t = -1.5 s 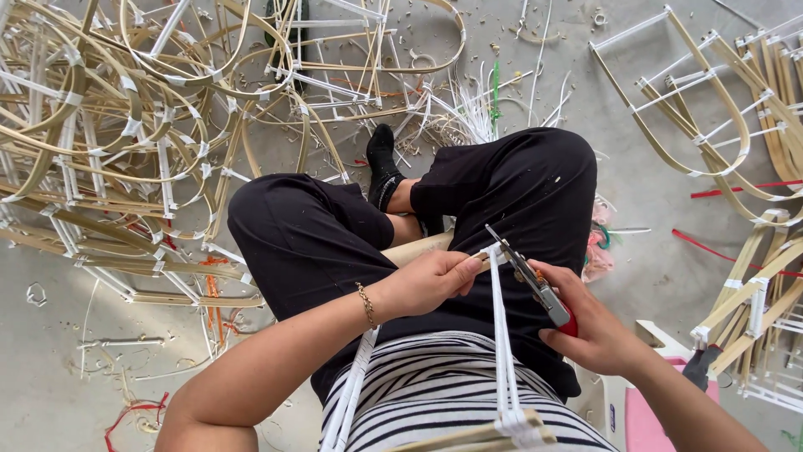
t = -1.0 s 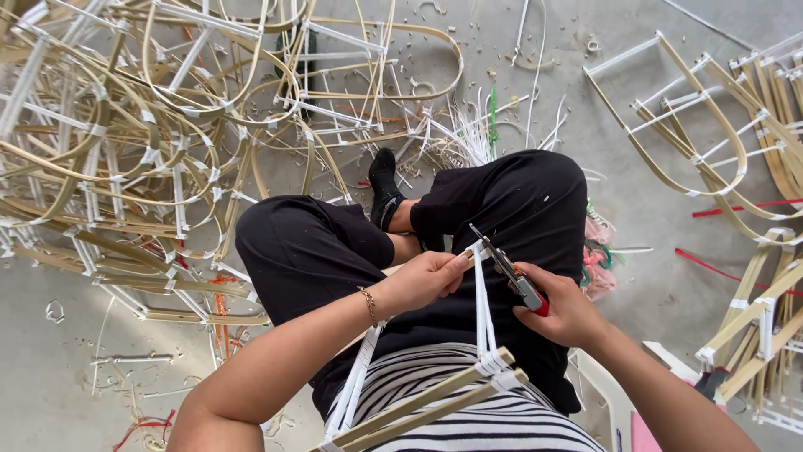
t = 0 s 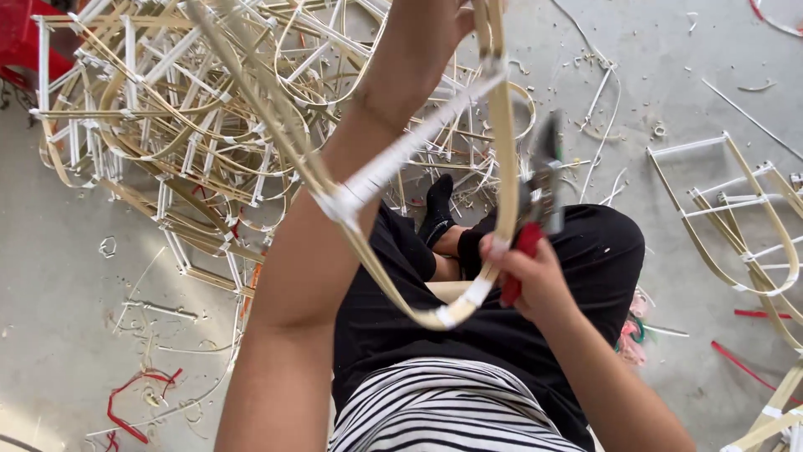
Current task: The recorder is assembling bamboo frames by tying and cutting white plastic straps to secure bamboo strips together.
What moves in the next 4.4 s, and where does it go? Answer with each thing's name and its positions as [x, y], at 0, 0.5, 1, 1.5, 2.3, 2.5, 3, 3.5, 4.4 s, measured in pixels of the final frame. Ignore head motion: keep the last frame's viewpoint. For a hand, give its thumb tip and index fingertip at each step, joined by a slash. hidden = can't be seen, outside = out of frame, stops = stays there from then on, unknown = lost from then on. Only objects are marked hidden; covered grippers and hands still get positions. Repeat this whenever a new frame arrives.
U-shaped bamboo frame with white straps: [408, 163] [460, 119] [503, 101] [478, 127] [497, 136] [539, 181] [546, 188] [547, 186] [509, 205]
red-handled pruning shears: [537, 207] [617, 243] [594, 275] [610, 354] hidden hidden hidden hidden hidden
dark gray sandpaper piece: outside outside outside outside outside [785, 419] [488, 179] [470, 228] [515, 256]
right hand: [494, 251]/[493, 243] [534, 251]/[562, 238] [513, 266]/[545, 255] [596, 374]/[628, 364] outside [738, 447]/[739, 434] [495, 203]/[515, 189] [473, 249]/[481, 246] [488, 230]/[481, 227]

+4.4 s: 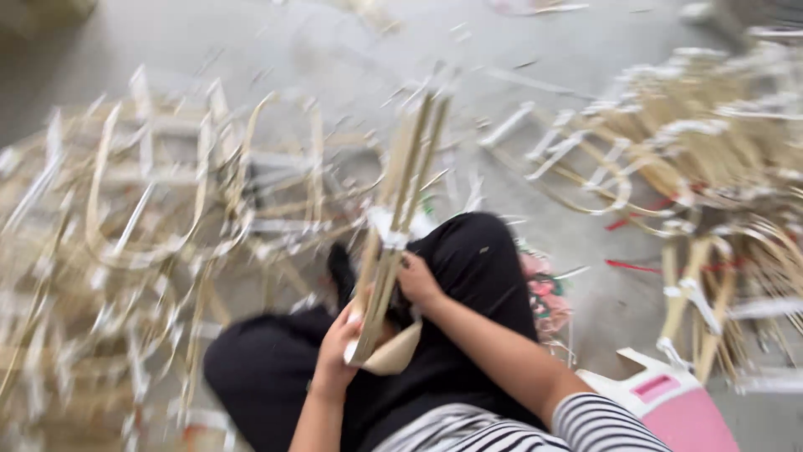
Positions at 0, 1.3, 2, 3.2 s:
U-shaped bamboo frame with white straps: [390, 232] [385, 232] [410, 274] [360, 345]
dark gray sandpaper piece: [400, 289] [388, 260] [400, 234] [356, 292]
left hand: [361, 320]/[366, 295] [358, 327]/[367, 311] [346, 357]/[362, 336] [328, 333]/[342, 342]
right hand: [385, 263]/[378, 263] [370, 260]/[378, 239] [404, 217]/[399, 219] [369, 285]/[363, 279]

